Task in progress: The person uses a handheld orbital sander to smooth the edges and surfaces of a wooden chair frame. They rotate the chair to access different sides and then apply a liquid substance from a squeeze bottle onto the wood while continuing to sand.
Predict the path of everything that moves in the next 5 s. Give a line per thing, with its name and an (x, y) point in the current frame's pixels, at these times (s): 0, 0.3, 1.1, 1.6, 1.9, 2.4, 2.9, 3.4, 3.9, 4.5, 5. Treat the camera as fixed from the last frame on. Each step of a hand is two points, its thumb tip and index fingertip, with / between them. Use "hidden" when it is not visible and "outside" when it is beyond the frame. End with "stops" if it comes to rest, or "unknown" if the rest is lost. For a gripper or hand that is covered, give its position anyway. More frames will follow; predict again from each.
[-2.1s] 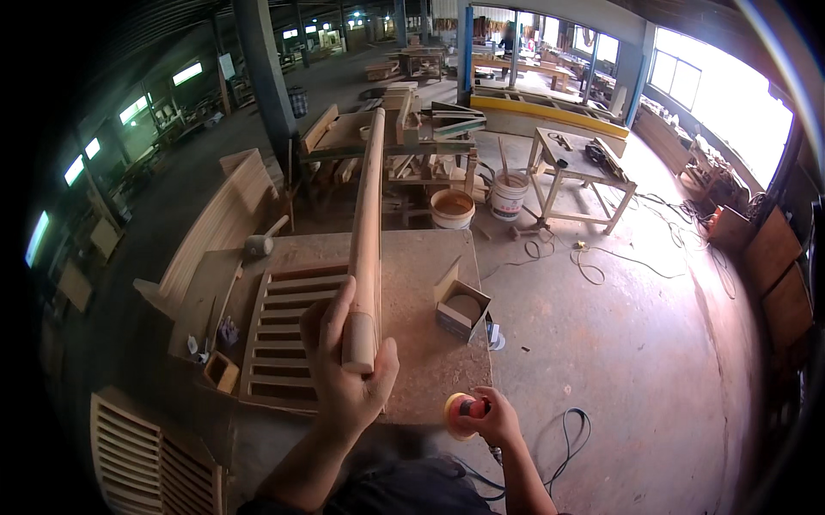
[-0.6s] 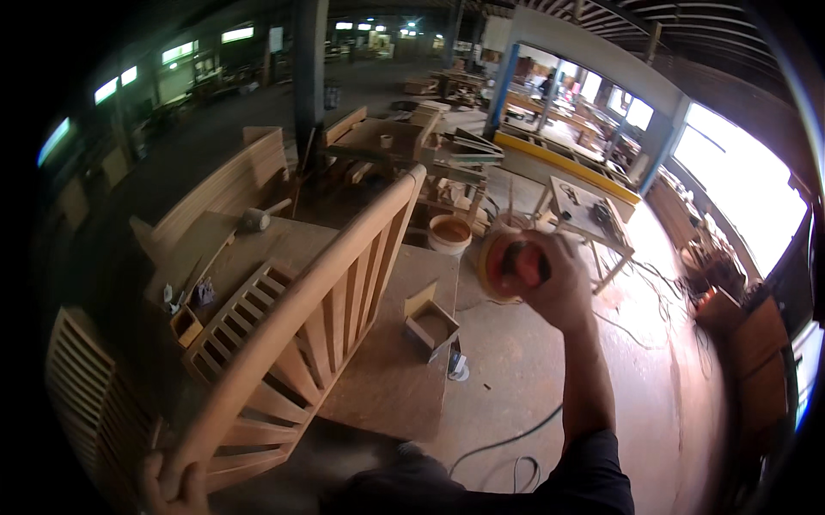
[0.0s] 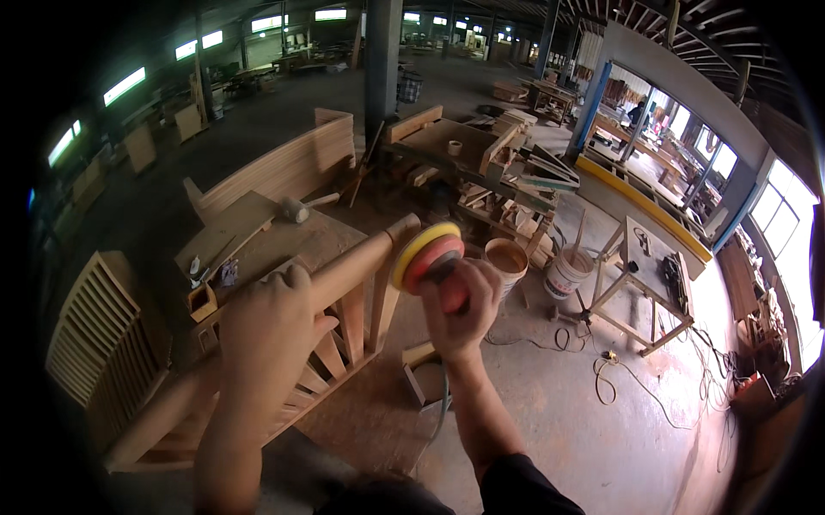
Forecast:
slatted wooden chair frame: (309, 354) (324, 323) (306, 296) (313, 295) (313, 299) (277, 305) (304, 292) (312, 293) (325, 299) (311, 292) (308, 286)
red and yellow orbital sander: (433, 263) (405, 234) (359, 206) (355, 195) (322, 204) (375, 235) (332, 195) (367, 197) (356, 212) (367, 217) (373, 182)
left hand: (322, 322)/(292, 296) (327, 312)/(299, 296) (342, 300)/(308, 295) (349, 302)/(315, 298) (332, 304)/(303, 285) (340, 292)/(311, 292) (333, 295)/(302, 289) (341, 293)/(307, 287) (329, 296)/(300, 281) (339, 286)/(307, 285) (334, 296)/(303, 264)
right hand: (423, 284)/(459, 262) (407, 273)/(442, 254) (356, 232)/(369, 222) (376, 208)/(388, 188) (407, 224)/(427, 192) (425, 259)/(457, 241) (365, 212)/(378, 184) (355, 225)/(370, 210) (405, 246)/(432, 215) (416, 254)/(447, 226) (370, 223)/(382, 195)

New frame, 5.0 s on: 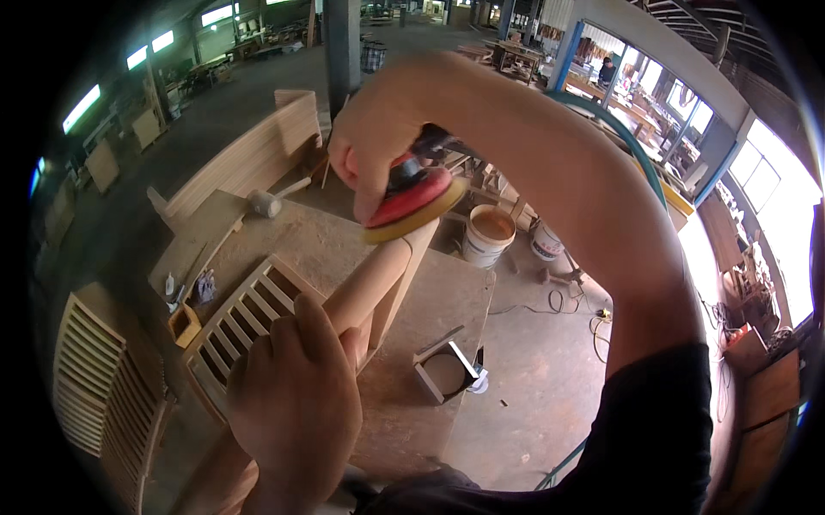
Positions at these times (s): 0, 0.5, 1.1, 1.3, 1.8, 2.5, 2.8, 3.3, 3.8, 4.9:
slatted wooden chair frame: (309, 328) (293, 336) (331, 337) (341, 341) (346, 365) (323, 400) (306, 391) (268, 418) (261, 477) (243, 432)
red and yellow orbital sander: (407, 193) (392, 222) (427, 227) (446, 242) (419, 383) (414, 434) (410, 433) (412, 440) stops
left hand: (345, 333)/(297, 302) (359, 343)/(313, 315) (343, 333)/(303, 319) (339, 332)/(303, 315) (319, 323)/(287, 305) (239, 408)/(209, 366) (191, 476)/(164, 455) unknown
right hand: (374, 228)/(380, 185) (375, 255)/(388, 234) (406, 213)/(422, 183) (435, 256)/(461, 221) (411, 397)/(418, 362) (408, 443)/(407, 429) (401, 435)/(398, 418) (463, 192)/(425, 189) (545, 269)/(523, 277) outside/(455, 505)

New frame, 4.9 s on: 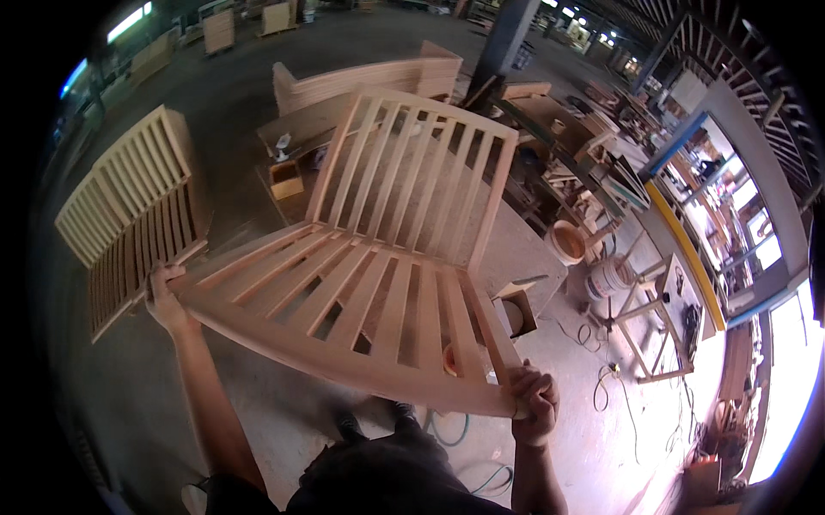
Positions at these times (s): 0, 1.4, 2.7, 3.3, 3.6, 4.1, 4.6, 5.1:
slatted wooden chair frame: (387, 251) (360, 263) (171, 200) (94, 205) (74, 226) (68, 258) (72, 260) (87, 267)
left hand: (161, 271)/(166, 273) (238, 373)/(232, 364) (120, 423)/(119, 416) (77, 390)/(78, 391) (77, 395)/(78, 398) (67, 392)/(68, 396) (64, 374)/(65, 378) (87, 386)/(87, 387)
right hand: (536, 401)/(527, 395) (400, 343)/(413, 339) (215, 332)/(217, 331) (110, 266)/(112, 259) (87, 265)/(87, 260) (87, 287)/(93, 275) (103, 290)/(107, 290) (118, 302)/(125, 298)

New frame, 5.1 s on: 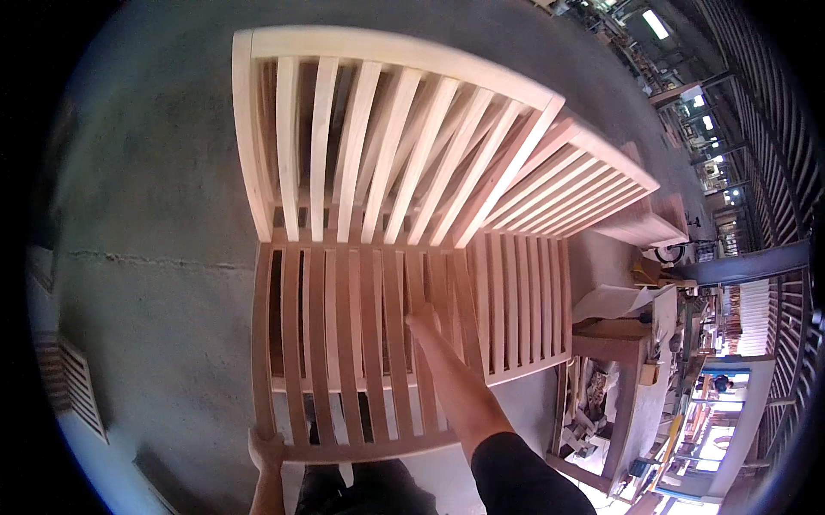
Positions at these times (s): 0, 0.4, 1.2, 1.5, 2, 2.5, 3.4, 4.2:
slatted wooden chair frame: (367, 245) (356, 240) (356, 230) (355, 219) (355, 219) (355, 219) (341, 223) (332, 240)
left hand: (277, 444)/(259, 433) (275, 414)/(241, 405) (274, 402)/(274, 403) (287, 409)/(277, 405) (279, 461)/(283, 467) (313, 498)/(309, 497) (324, 505)/(328, 506) (303, 514)/(315, 514)
right hand: (400, 318)/(410, 311) (400, 306)/(406, 300) (398, 396)/(388, 403) (385, 392)/(385, 398) (386, 355)/(387, 351) (395, 156)/(409, 125) (368, 73)/(411, 64) (396, 75)/(423, 48)

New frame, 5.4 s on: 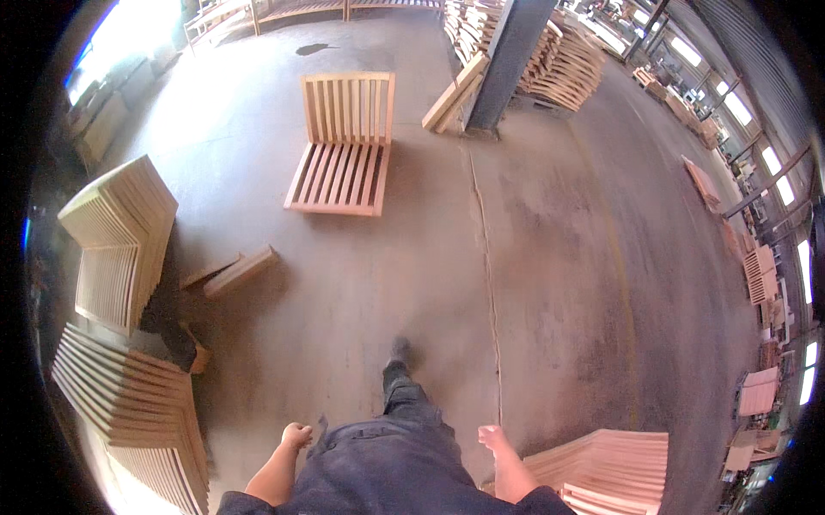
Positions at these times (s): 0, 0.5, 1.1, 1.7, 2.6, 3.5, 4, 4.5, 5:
slatted wooden chair frame: (346, 144) (346, 144) (346, 144) (342, 150) (352, 153) (354, 172) (344, 185) (368, 250) (358, 343)
left hand: (311, 431)/(311, 438) (332, 317)/(329, 326) (323, 209)/(326, 214) (404, 194)/(409, 200) (449, 190)/(447, 203) (383, 127)/(375, 130) (306, 120)/(306, 123) (485, 184)/(492, 191) (565, 348)/(569, 376)
right hand: (475, 432)/(476, 434) (441, 266)/(446, 266) (442, 162)/(448, 166) (391, 96)/(388, 90) (383, 103)/(378, 108) (359, 107)/(365, 114) (336, 78)/(336, 91) (299, 96)/(291, 120) (242, 154)/(230, 181)

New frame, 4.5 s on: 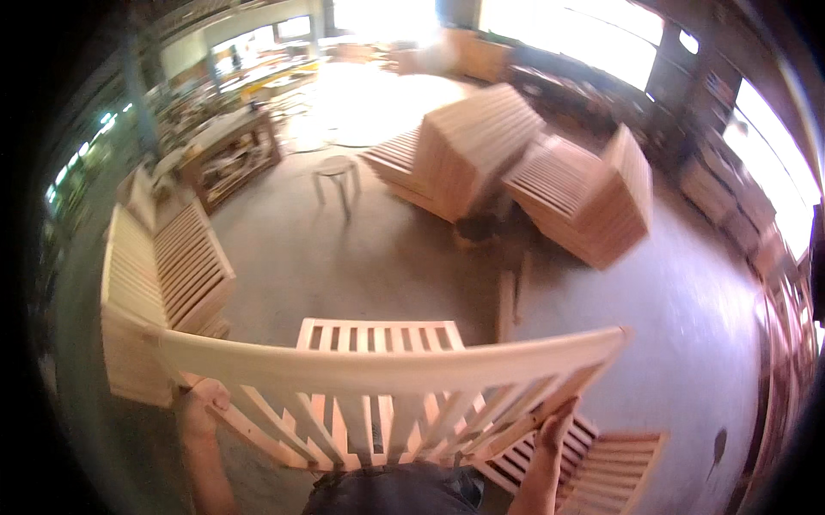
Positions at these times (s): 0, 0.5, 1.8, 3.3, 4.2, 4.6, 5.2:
slatted wooden chair frame: (384, 393) (334, 332) (262, 177) (231, 142) (243, 141) (244, 154) (229, 147)
left hand: (211, 381)/(207, 380) (159, 322)/(158, 319) (184, 139)/(184, 147) (184, 124)/(182, 127) (181, 170)/(179, 173) (186, 169)/(184, 171) (170, 173)/(169, 178)
right hand: (578, 396)/(562, 384) (491, 291)/(492, 282) (301, 108)/(304, 113) (263, 87)/(260, 93) (252, 71)/(255, 74) (255, 76)/(256, 80) (251, 82)/(248, 88)

